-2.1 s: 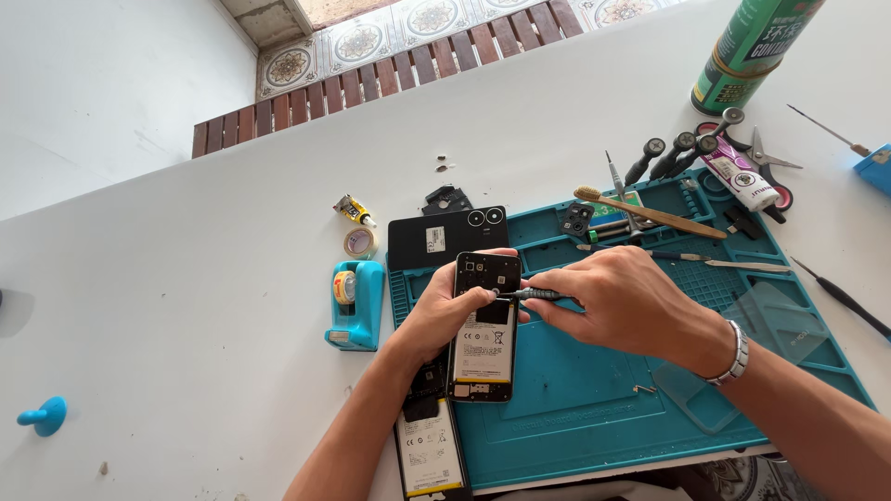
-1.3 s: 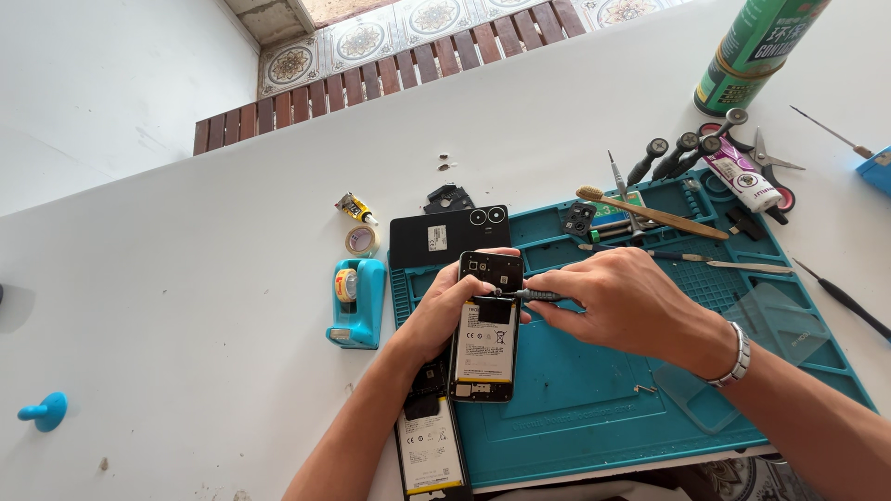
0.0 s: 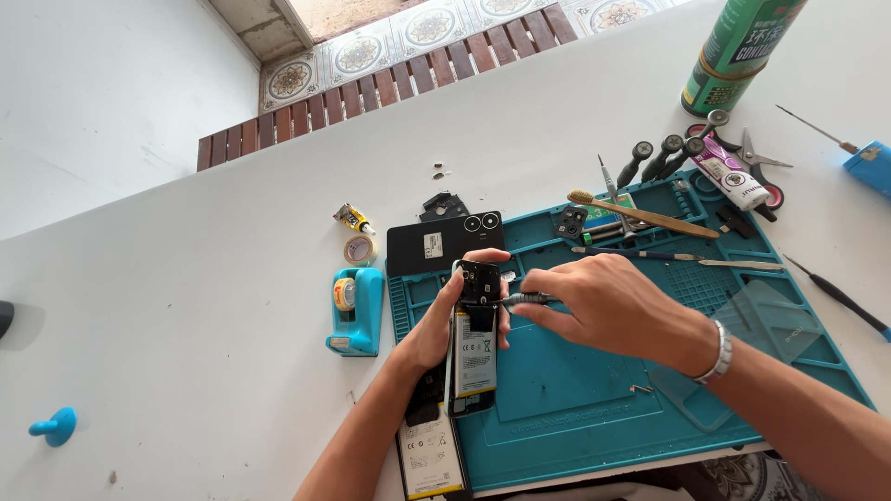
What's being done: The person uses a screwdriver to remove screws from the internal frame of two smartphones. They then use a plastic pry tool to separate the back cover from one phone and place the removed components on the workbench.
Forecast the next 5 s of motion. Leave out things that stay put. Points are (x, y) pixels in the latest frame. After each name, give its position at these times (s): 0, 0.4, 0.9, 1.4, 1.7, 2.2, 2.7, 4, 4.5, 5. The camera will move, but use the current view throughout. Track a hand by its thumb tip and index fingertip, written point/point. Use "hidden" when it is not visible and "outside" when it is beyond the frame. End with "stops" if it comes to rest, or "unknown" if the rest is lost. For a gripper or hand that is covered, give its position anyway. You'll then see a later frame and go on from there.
opened smartphone with pale green frame and exposed battery: (475, 338) (464, 332) (464, 332) (456, 331) stops
gray precision screwdriver with ribbed grip: (532, 299) (525, 296) (528, 295) (524, 301) (520, 299) (520, 300) (515, 304) stops
left hand: (455, 274)/(503, 254) (454, 273)/(497, 242) (461, 268)/(505, 246) (455, 266)/(507, 254) (443, 256)/(499, 260) stops
right hand: (519, 318)/(534, 298) (513, 318)/(519, 288) (518, 326)/(509, 272) (513, 318)/(515, 294) (509, 315)/(515, 289) (515, 317)/(526, 303) (509, 323)/(514, 301) (505, 323)/(511, 301) (509, 324)/(512, 296) (504, 314)/(531, 316)

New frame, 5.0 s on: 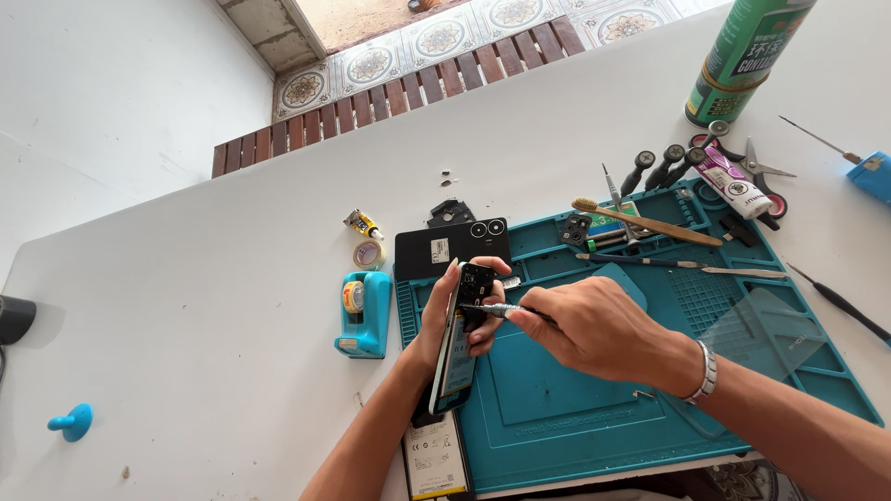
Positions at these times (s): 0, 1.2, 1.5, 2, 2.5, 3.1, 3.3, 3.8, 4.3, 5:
opened smartphone with pale green frame and exposed battery: (459, 338) (460, 338) (460, 338) (461, 337) (461, 336) (462, 338) (463, 336) (472, 342) (476, 357) (476, 357)
right hand: (508, 320)/(535, 322) (511, 332)/(517, 306) (509, 330)/(522, 309) (516, 330)/(516, 305) (517, 326)/(517, 300) (512, 330)/(509, 303) (514, 327)/(515, 303) (514, 322)/(522, 314) (511, 325)/(525, 332) (513, 342)/(511, 316)

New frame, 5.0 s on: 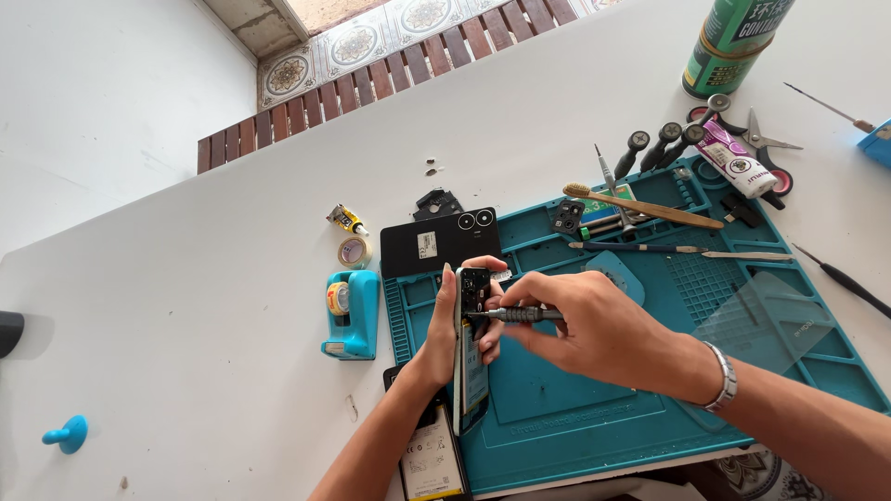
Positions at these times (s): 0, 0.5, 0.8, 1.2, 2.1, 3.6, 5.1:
right hand: (508, 336)/(505, 307) (514, 335)/(507, 303) (507, 329)/(507, 313) (510, 334)/(511, 312) (503, 333)/(507, 313) (507, 316)/(510, 295) (502, 317)/(517, 302)

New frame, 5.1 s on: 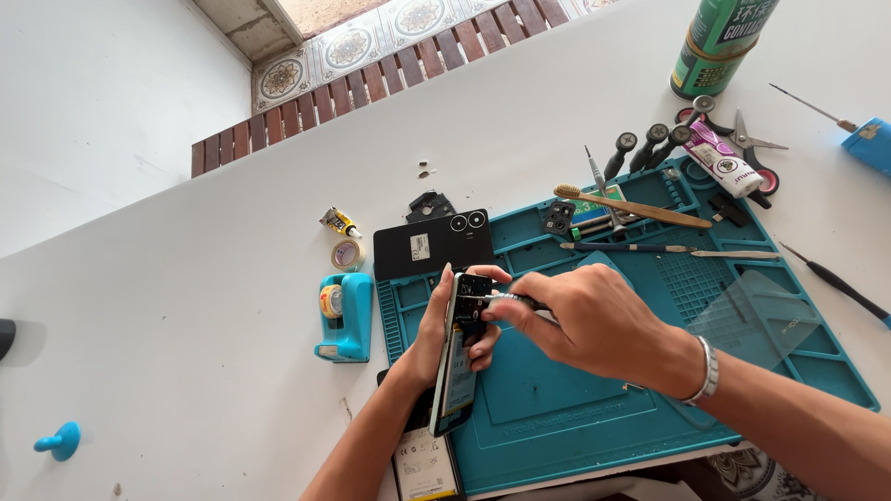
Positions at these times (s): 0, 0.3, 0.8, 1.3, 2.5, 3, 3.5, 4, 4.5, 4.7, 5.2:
opened smartphone with pale green frame and exposed battery: (459, 354) (459, 353) (460, 354) (460, 356) (461, 343) (456, 340) (455, 336) (454, 335) (456, 335) (456, 337) (458, 345)
gray precision screwdriver with ribbed grip: (523, 301) (522, 300) (521, 303) (522, 305) (520, 288) (516, 288) (521, 272) (519, 269) (520, 268) (521, 270) (525, 276)
left hand: (444, 270)/(505, 281) (442, 268)/(504, 277) (443, 268)/(506, 280) (443, 271)/(506, 280) (445, 259)/(508, 275) (434, 257)/(505, 267) (439, 255)/(500, 262) (440, 253)/(501, 260) (444, 252)/(502, 266) (443, 253)/(503, 262) (447, 261)/(507, 270)
right hand: (495, 318)/(510, 303) (500, 328)/(493, 278) (498, 307)/(504, 302) (498, 324)/(515, 305) (514, 310)/(505, 273) (508, 311)/(505, 279) (510, 292)/(509, 263) (509, 289)/(510, 261) (511, 289)/(511, 262) (510, 291)/(508, 261) (510, 292)/(521, 278)

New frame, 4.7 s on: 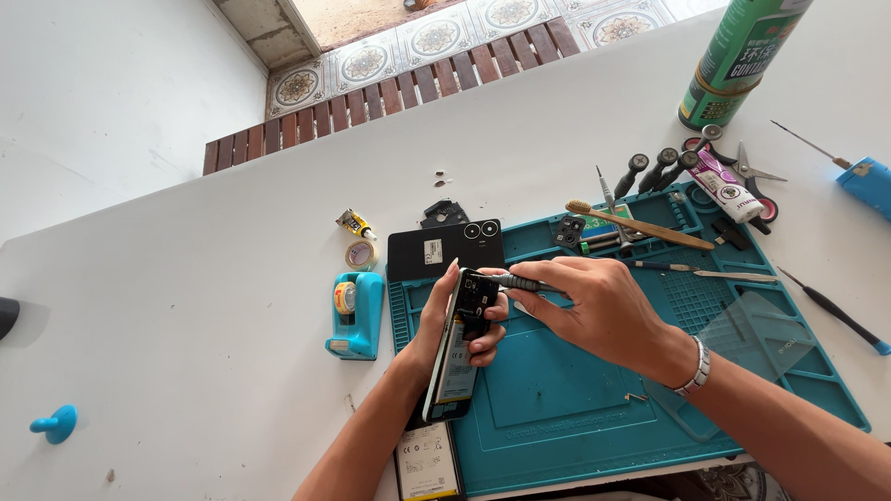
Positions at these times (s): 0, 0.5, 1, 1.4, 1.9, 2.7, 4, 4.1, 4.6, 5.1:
left hand: (451, 262)/(508, 275) (455, 270)/(512, 283) (453, 270)/(508, 283) (458, 271)/(513, 287) (457, 272)/(510, 286) (440, 258)/(499, 282) (448, 258)/(496, 276) (446, 256)/(491, 278) (440, 262)/(481, 276) (441, 260)/(479, 275)
right hand: (516, 301)/(515, 273) (515, 303)/(527, 290) (514, 308)/(522, 281) (516, 308)/(534, 297) (519, 308)/(519, 269) (521, 302)/(520, 280) stops

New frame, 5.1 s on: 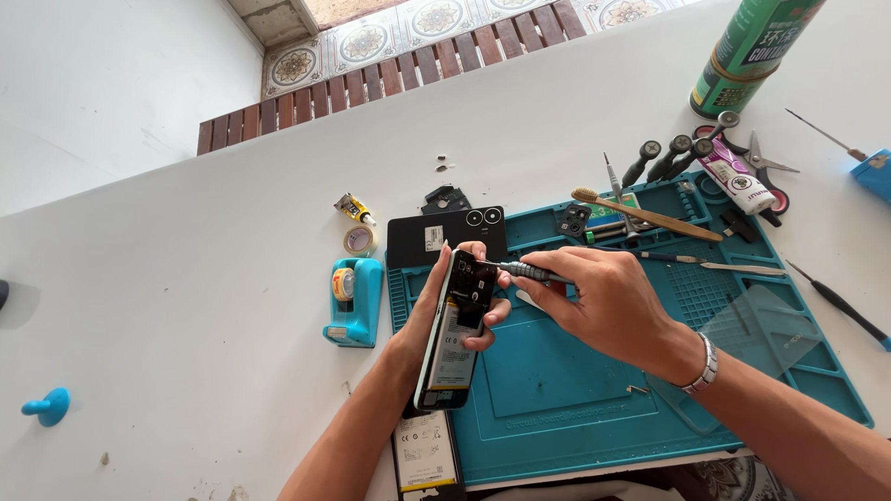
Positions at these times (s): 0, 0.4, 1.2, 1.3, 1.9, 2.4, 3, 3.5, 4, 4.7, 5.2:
opened smartphone with pale green frame and exposed battery: (455, 330) (456, 330) (442, 330) (441, 330) (443, 329) (444, 328) (443, 323) (445, 324) (446, 325) (446, 320) (435, 311)
gray precision screwdriver with ribbed grip: (535, 271) (535, 272) (529, 273) (528, 271) (530, 270) (531, 271) (542, 260) (548, 257) (550, 254) (550, 251) (557, 250)
left hand: (442, 247)/(481, 263) (444, 248)/(486, 263) (433, 251)/(483, 260) (435, 252)/(485, 262) (435, 251)/(487, 262) (434, 250)/(486, 257) (431, 248)/(491, 246) (434, 248)/(496, 241) (437, 250)/(499, 239) (431, 248)/(497, 237) (423, 256)/(474, 219)
right hand: (522, 291)/(527, 264) (523, 288)/(526, 263) (516, 291)/(514, 265) (518, 289)/(515, 263) (517, 287)/(517, 262) (516, 289)/(519, 263) (527, 276)/(531, 251) (533, 272)/(539, 246) (538, 271)/(541, 247) (538, 266)/(540, 241) (540, 262)/(542, 240)

